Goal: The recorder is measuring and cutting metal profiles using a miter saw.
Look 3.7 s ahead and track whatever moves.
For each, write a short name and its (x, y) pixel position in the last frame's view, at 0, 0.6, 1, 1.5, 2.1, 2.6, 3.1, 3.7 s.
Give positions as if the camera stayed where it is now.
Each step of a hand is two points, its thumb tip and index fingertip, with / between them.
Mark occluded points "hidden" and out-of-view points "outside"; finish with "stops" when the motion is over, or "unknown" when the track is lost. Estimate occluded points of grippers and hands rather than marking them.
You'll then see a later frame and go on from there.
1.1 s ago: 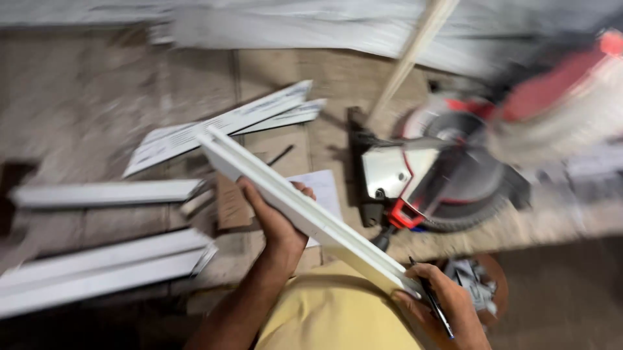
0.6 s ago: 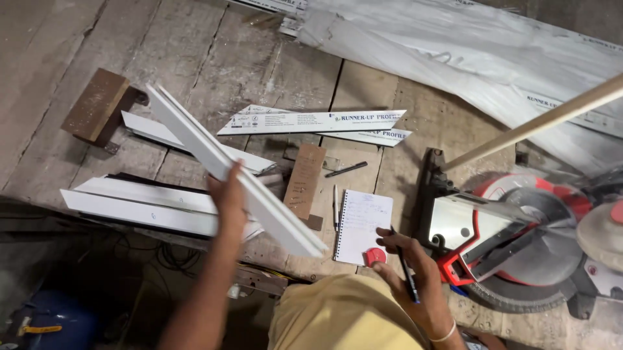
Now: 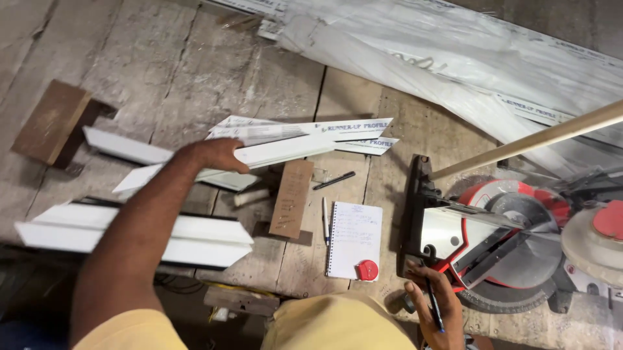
white mitered profile with black seal: (229, 160) (199, 129) (168, 136) (166, 143) (197, 157) stops
white mitered profile with printed film: (302, 129) (302, 129) (302, 129) (302, 129) (286, 124) (314, 122) (334, 212) (334, 213)
black and blue marker pen: (433, 303) (428, 303) (417, 302) (409, 301) (430, 326) (435, 282) (393, 231) (421, 324)
round red tape measure: (366, 270) (366, 270) (366, 270) (366, 270) (366, 270) (366, 270) (366, 270) (384, 277)
left hand: (244, 172)/(243, 148) (204, 148)/(214, 122) (171, 154)/(178, 132) (175, 184)/(179, 145) (300, 137)/(308, 116) (335, 157)/(329, 148) (350, 257)/(351, 246) (379, 287)/(387, 273)
right hand: (409, 285)/(415, 272) (406, 286)/(412, 274) (393, 283)/(399, 268) (387, 286)/(392, 270) (415, 298)/(409, 291) (412, 251)/(426, 235) (382, 241)/(387, 221) (403, 301)/(416, 291)

